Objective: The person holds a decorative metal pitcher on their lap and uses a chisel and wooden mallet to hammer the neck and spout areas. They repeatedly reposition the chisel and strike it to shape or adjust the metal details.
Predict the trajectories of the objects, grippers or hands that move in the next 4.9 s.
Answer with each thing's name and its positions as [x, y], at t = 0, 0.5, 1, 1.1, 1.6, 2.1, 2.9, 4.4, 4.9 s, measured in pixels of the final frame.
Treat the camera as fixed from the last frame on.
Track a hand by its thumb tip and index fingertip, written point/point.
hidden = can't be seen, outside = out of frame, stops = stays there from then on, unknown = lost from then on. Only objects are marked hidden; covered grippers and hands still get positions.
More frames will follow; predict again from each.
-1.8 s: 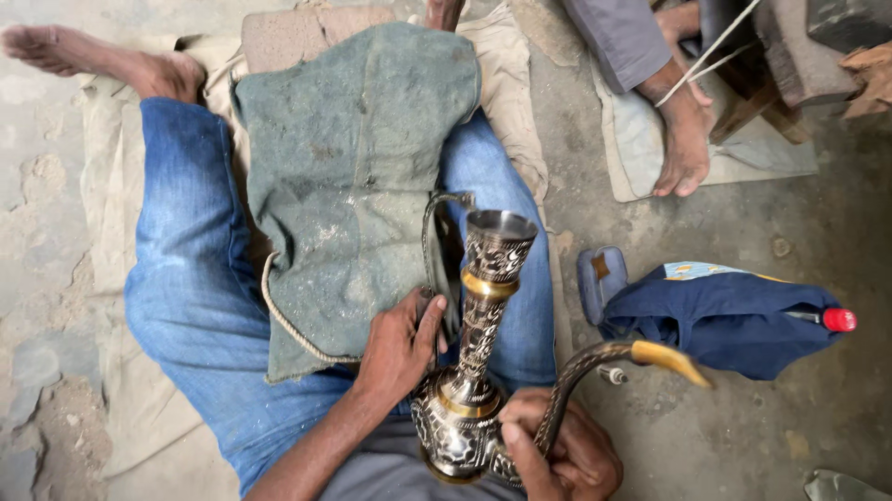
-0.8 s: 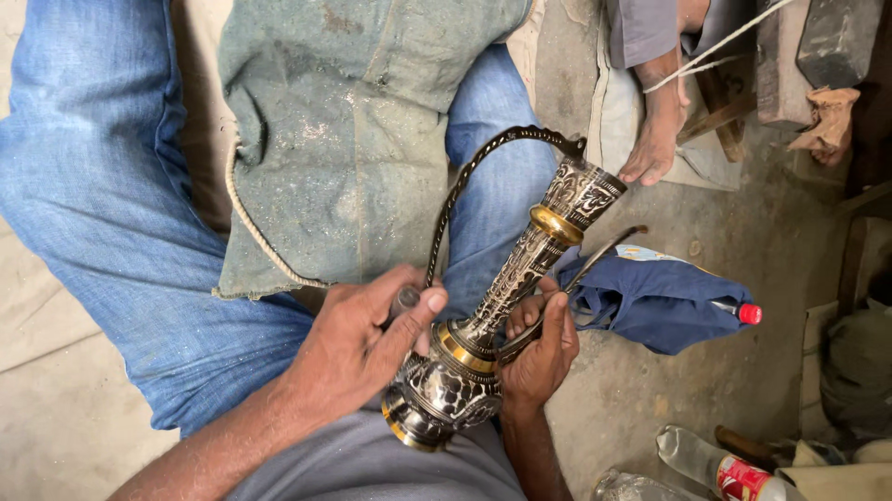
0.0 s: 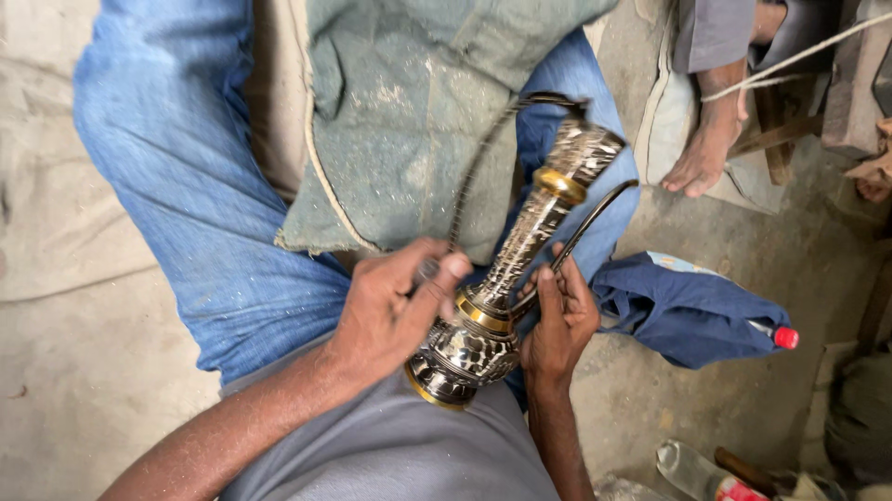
engraved black and brass pitcher: [492, 299] [455, 250] [460, 173] [466, 173] [486, 210] [564, 110] [535, 73] [515, 117] [510, 127]
small steel chisel: [426, 271] [349, 217] [345, 130] [350, 129] [374, 207] [365, 224] [529, 286] hidden hidden
thin beige rope: [321, 181] [321, 181] [321, 181] [321, 181] [321, 181] [321, 181] [408, 165] [477, 124] [465, 131]
left hand: [459, 265]/[460, 264] [377, 204]/[391, 226] [377, 112]/[390, 134] [381, 112]/[393, 134] [395, 205]/[404, 161] [355, 245]/[382, 214] [531, 266]/[540, 254] outside [435, 27]/[421, 17]
right hand: [545, 270]/[556, 243] [512, 255]/[540, 220] [512, 223]/[531, 187] [516, 227]/[534, 189] [526, 242]/[515, 241] [624, 166]/[610, 165] [504, 270]/[491, 287] [569, 168]/[586, 129] [553, 203]/[561, 166]

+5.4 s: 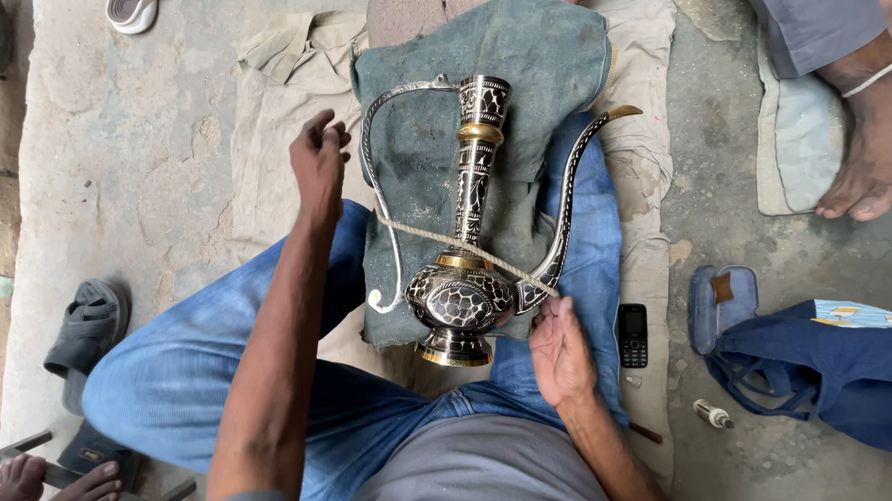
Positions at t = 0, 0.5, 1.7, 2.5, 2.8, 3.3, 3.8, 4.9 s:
engraved black and brass pitcher: [466, 248] [454, 240] [449, 314] stops
small steel chisel: hidden hidden [376, 148] [508, 135] [514, 144] [466, 132] hidden hidden
dark wooden mallet stick: hidden hidden hidden [693, 195] [657, 140] [609, 137] [588, 134] [592, 133]
left hand: [338, 102]/[339, 81] [367, 193]/[377, 182] [373, 184]/[374, 138] [531, 158]/[510, 132] [523, 159]/[515, 136] [493, 154]/[480, 123] [486, 176]/[487, 140] [486, 170]/[483, 144]
right hand: [573, 274]/[534, 269] [539, 265]/[508, 265] [553, 257]/[556, 241] [692, 249]/[715, 229] [729, 170]/[749, 137] [692, 160]/[696, 119] [693, 140]/[684, 94] [689, 153]/[696, 94]

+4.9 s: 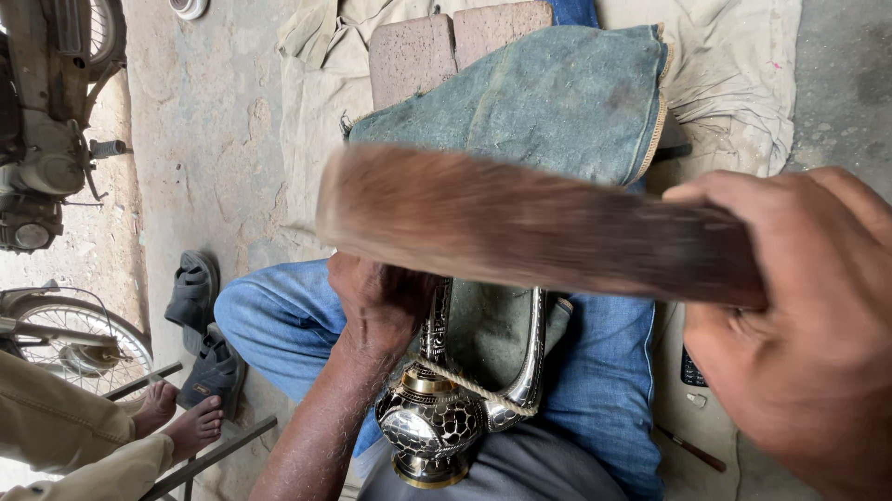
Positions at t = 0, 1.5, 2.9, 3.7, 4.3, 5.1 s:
dark wooden mallet stick: [544, 225] [547, 202] [535, 213] [771, 167] [508, 183] [441, 122]
left hand: [440, 239]/[420, 222] [434, 220]/[411, 196] [449, 224]/[428, 206] [418, 197]/[398, 180] [422, 201]/[384, 189] [415, 205]/[385, 174]
right hand: [690, 261]/[696, 187] [696, 212]/[697, 175] [683, 224]/[694, 206] [651, 242]/[695, 173] [699, 236]/[671, 155] [648, 243]/[633, 158]

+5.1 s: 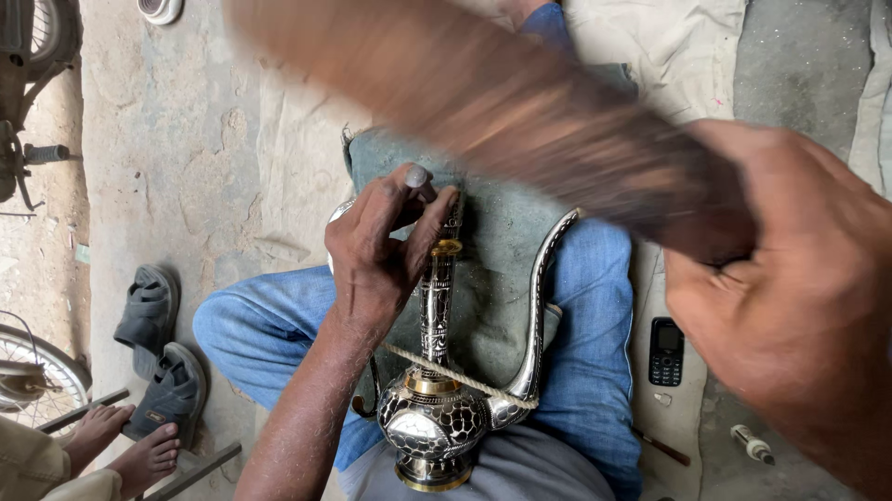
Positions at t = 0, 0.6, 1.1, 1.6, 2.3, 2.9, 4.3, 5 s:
small steel chisel: [421, 185] [417, 188] [419, 181] [424, 180] [430, 190] [434, 198] hidden hidden
dark wooden mallet stick: [502, 118] [507, 164] [469, 127] [507, 142] [498, 156] [510, 162] [461, 177] [442, 160]
left hand: [446, 201]/[422, 171] [440, 194]/[419, 165] [441, 193]/[422, 175] [442, 194]/[420, 160] [441, 201]/[414, 176] [453, 213]/[434, 193] [415, 200]/[394, 187] [415, 190]/[391, 166]
right hand: [686, 223]/[682, 148] [660, 224]/[642, 150] [651, 202]/[641, 147] [666, 217]/[656, 146] [685, 217]/[682, 167] [653, 205]/[665, 163] [661, 197]/[629, 140] [630, 218]/[604, 137]

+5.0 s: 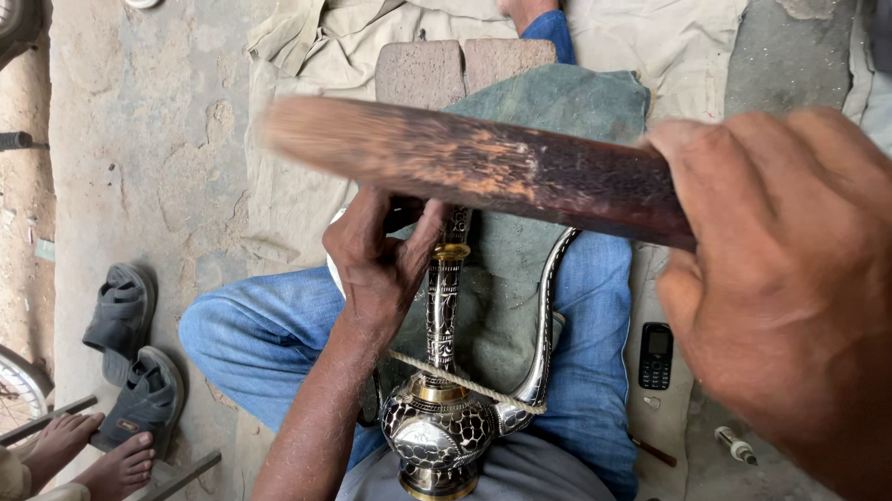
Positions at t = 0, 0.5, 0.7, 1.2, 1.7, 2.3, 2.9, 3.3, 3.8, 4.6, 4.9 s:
small steel chisel: hidden [419, 185] [418, 181] [411, 179] [422, 193] [312, 192] [404, 154] [424, 161] [429, 157] [425, 147] [419, 151]
dark wooden mallet stick: [488, 167] [455, 121] [448, 112] [465, 92] [633, 90] [676, 274] [736, 196] [633, 86] [587, 81] [637, 25] [645, 27]
left hand: [440, 195]/[418, 170] [445, 188]/[414, 180] [446, 189]/[417, 171] [447, 190]/[418, 195] [457, 196]/[427, 203] [348, 206]/[340, 197] [415, 196]/[414, 133] [430, 195]/[433, 134] [433, 194]/[428, 127] [433, 185]/[424, 122] [429, 187]/[414, 114]
right hand: [683, 232]/[668, 150] [676, 208]/[683, 149] [686, 214]/[692, 150] [689, 205]/[694, 137] [660, 198]/[700, 157] [598, 340]/[621, 312] [622, 297]/[660, 253] [668, 214]/[660, 161] [625, 165]/[637, 129] [599, 163]/[612, 121] [571, 163]/[582, 104]

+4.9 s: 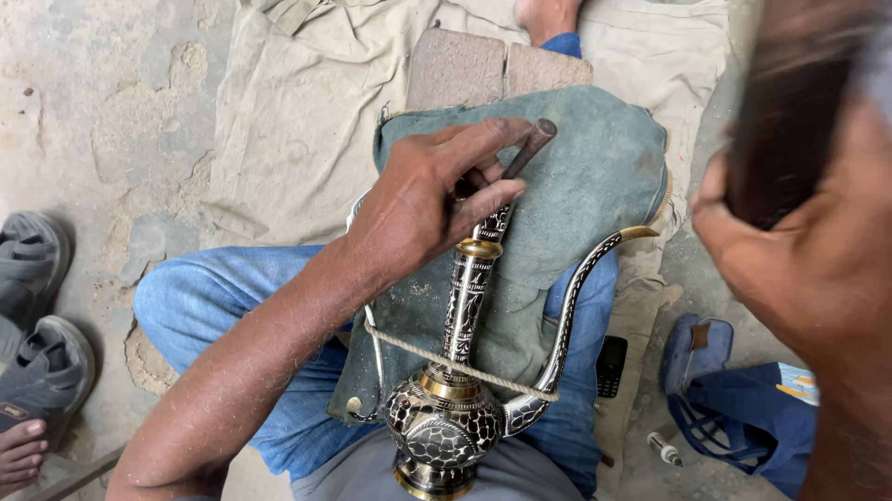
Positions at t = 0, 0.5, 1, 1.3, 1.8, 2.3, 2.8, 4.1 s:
small steel chisel: [523, 157] [518, 156] [511, 158] [508, 161] [570, 188] [592, 197] [584, 202] [333, 297]
dark wooden mallet stick: [794, 97] [794, 106] [796, 125] [821, 203] [758, 286] [711, 251] [651, 272] hidden
left hand: [522, 193]/[529, 121] [518, 198]/[524, 127] [511, 200]/[513, 133] [510, 198]/[511, 137] [551, 219]/[564, 176] [580, 228]/[600, 184] [565, 225]/[587, 187] [340, 323]/[343, 280]
right hand: [683, 197]/[709, 148] [713, 216]/[744, 176] [739, 235]/[737, 207] [745, 230]/[750, 209] [661, 329]/[691, 293] [650, 341]/[677, 308] [645, 343]/[679, 319] [466, 330]/[473, 309]

